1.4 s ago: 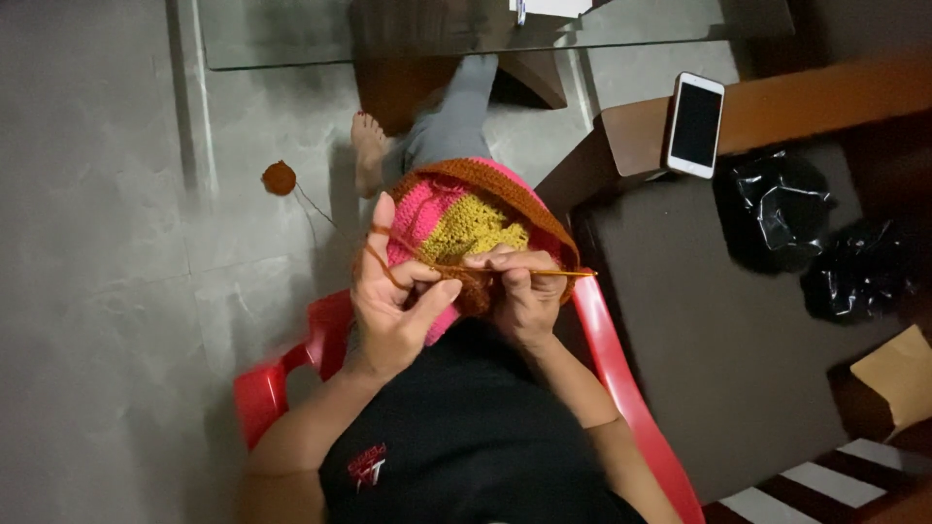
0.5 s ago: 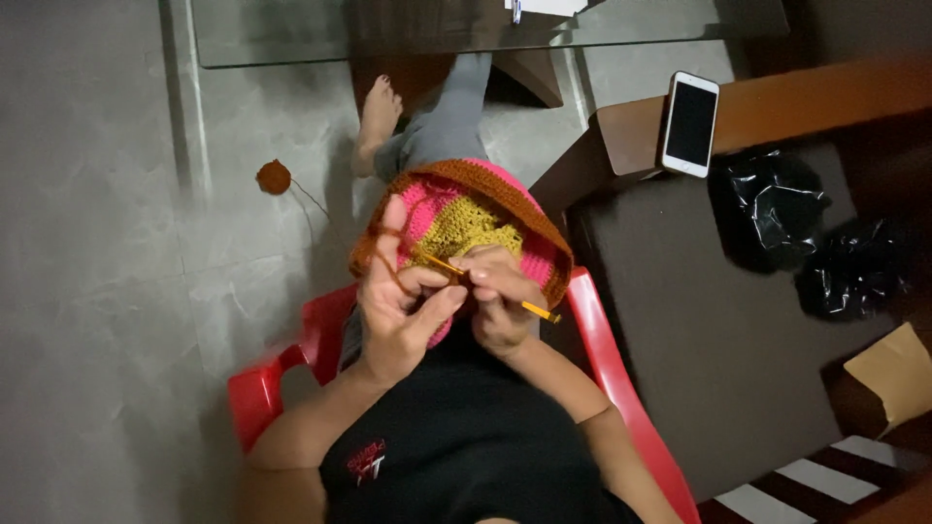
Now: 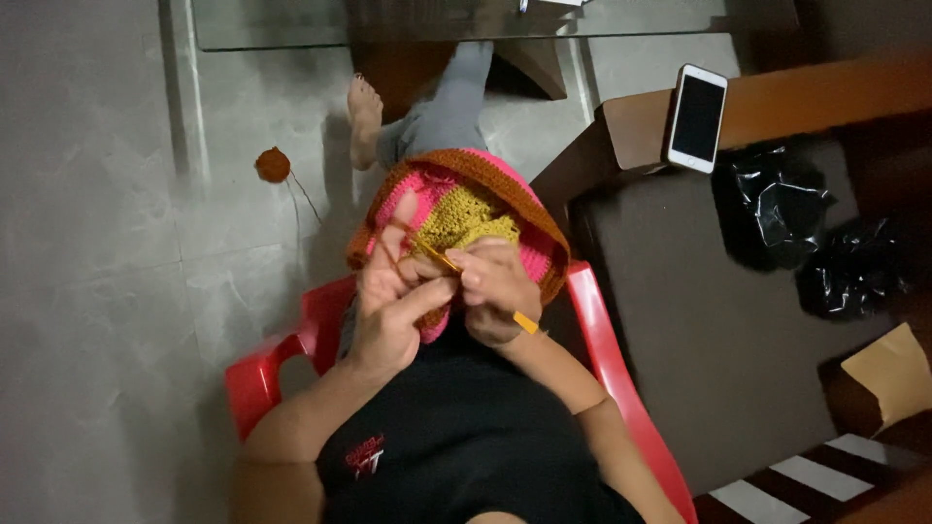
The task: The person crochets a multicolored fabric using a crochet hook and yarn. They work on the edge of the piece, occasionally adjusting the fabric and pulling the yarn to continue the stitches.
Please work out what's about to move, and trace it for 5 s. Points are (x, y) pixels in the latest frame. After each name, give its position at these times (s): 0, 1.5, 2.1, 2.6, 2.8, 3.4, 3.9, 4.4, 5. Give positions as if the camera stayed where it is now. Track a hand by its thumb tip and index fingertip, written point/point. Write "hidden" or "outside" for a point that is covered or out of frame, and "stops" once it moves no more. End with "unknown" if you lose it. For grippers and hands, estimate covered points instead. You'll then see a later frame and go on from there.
pink, yellow and brown crochet fabric: (459, 226) (455, 226) (459, 228) (455, 227) (455, 228) (455, 225) (453, 230) (446, 230) (440, 233)
golden crochet hook: (475, 284) (529, 280) (541, 263) (520, 238) (528, 235) (545, 275) (506, 298) (548, 282) (551, 205)
left hand: (456, 289)/(414, 208) (466, 292)/(446, 216) (462, 290)/(436, 212) (457, 287)/(443, 218) (453, 292)/(447, 225) (454, 286)/(444, 237) (451, 284)/(437, 221) (444, 288)/(433, 248) (420, 189)/(406, 216)
right hand: (470, 300)/(459, 278) (513, 282)/(502, 258) (523, 260)/(505, 253) (538, 231)/(515, 235) (540, 227)/(522, 232) (535, 285)/(520, 283) (497, 317)/(480, 283) (560, 293)/(530, 281) (505, 164)/(495, 173)

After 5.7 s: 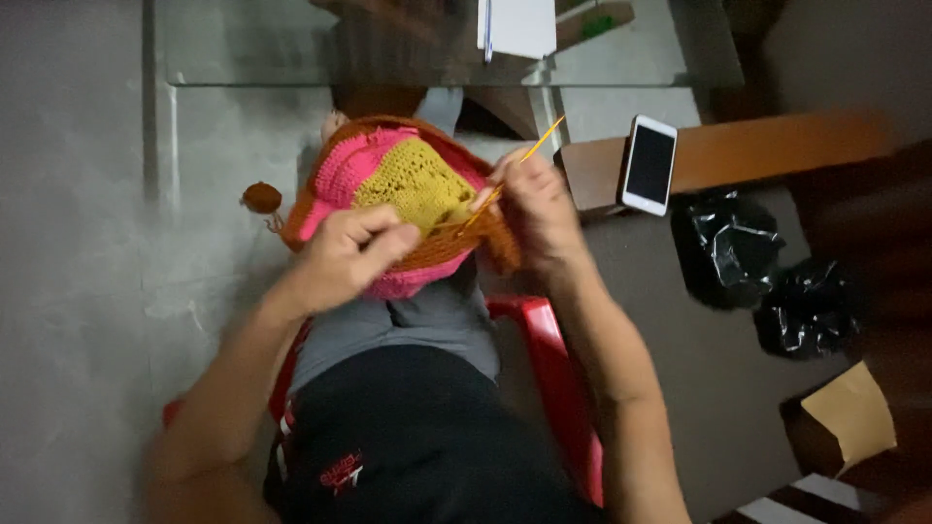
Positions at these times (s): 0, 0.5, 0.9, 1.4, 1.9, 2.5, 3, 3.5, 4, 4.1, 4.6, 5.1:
pink, yellow and brown crochet fabric: (402, 201) (412, 204) (401, 212) (404, 207) (402, 206) (404, 211) (408, 217) (402, 214) (407, 215) (405, 217) (437, 225) (450, 232)
golden crochet hook: (510, 175) (493, 205) (485, 219) (481, 240) (460, 298) (467, 293) (500, 261) (492, 269) (493, 275) (495, 269) (504, 266) (471, 257)
left hand: (416, 233)/(396, 259) (370, 217)/(352, 247) (456, 270)/(329, 160) (439, 244)/(342, 183) (431, 256)/(339, 181) (432, 268)/(327, 184) (413, 266)/(341, 175) (433, 273)/(371, 180) (439, 272)/(390, 183) (431, 273)/(380, 178) (408, 296)/(404, 211) (407, 265)/(414, 250)
right hand: (506, 165)/(496, 177) (490, 190)/(480, 203) (494, 203)/(476, 213) (459, 233)/(450, 231) (423, 267)/(422, 259) (422, 276)/(422, 259) (491, 260)/(469, 255) (464, 265)/(451, 257) (469, 277)/(447, 250) (478, 269)/(453, 249) (526, 269)/(493, 267) (438, 253)/(435, 250)

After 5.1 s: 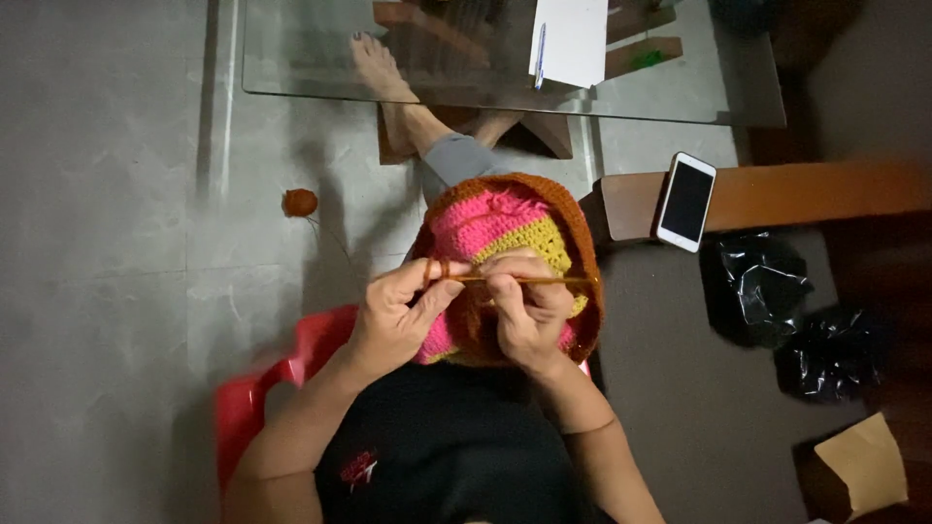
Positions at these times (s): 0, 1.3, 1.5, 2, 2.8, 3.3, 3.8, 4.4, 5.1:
pink, yellow and brown crochet fabric: (504, 255) (461, 201) (457, 181) (418, 136) (432, 187) (438, 240) (446, 191) (456, 180) (435, 200)
golden crochet hook: (521, 279) outside (438, 20) outside (441, 302) (476, 248) (503, 207) (528, 250) (525, 229)
left hand: (461, 281)/(468, 268) (400, 1)/(397, 26) (401, 33)/(399, 46) outside (364, 248)/(368, 266) (452, 271)/(444, 285) (453, 216)/(447, 225) (462, 237)/(413, 140) (450, 220)/(402, 149)
right hand: (492, 273)/(488, 269) (452, 181)/(444, 171) (453, 194)/(442, 176) (471, 217)/(445, 180) (554, 198)/(560, 203) (453, 317)/(441, 292) (464, 210)/(458, 200) (489, 241)/(489, 242) (492, 222)/(495, 217)

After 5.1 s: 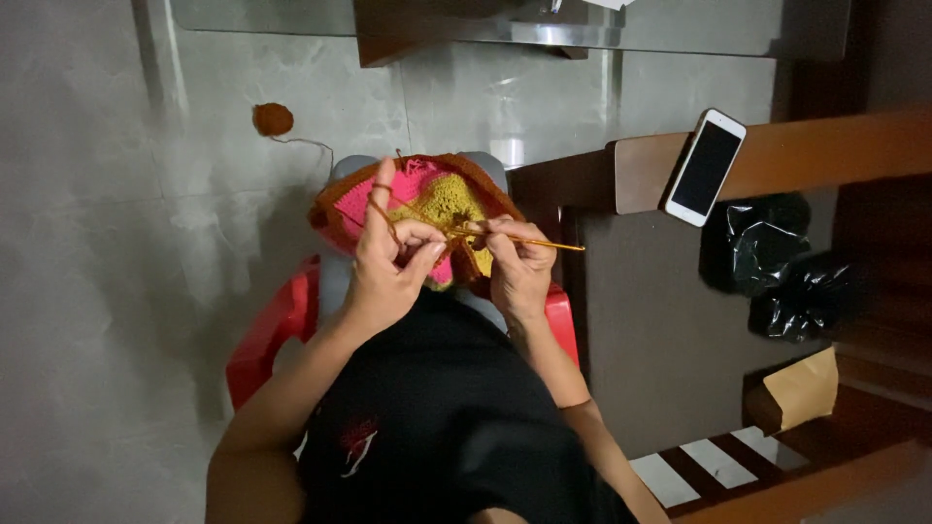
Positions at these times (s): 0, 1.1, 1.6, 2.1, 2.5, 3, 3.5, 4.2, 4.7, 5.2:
golden crochet hook: (521, 240) (519, 225) (510, 226) (505, 250) (523, 240) (526, 235) (533, 241) (512, 275) (537, 253) (507, 264)
left hand: (441, 243)/(385, 166) (427, 216)/(427, 217) (412, 243)/(399, 268) (459, 234)/(402, 152) (457, 260)/(404, 157) (460, 267)/(422, 175) (449, 266)/(431, 177) (462, 265)/(444, 186) (460, 254)/(440, 183) (462, 246)/(430, 178)
right hand: (486, 231)/(490, 224) (483, 218)/(478, 218) (472, 224)/(466, 224) (475, 218)/(475, 209) (484, 233)/(479, 232) (511, 224)/(498, 223) (498, 244)/(488, 245) (479, 266)/(474, 255) (516, 249)/(501, 250) (489, 257)/(486, 244)

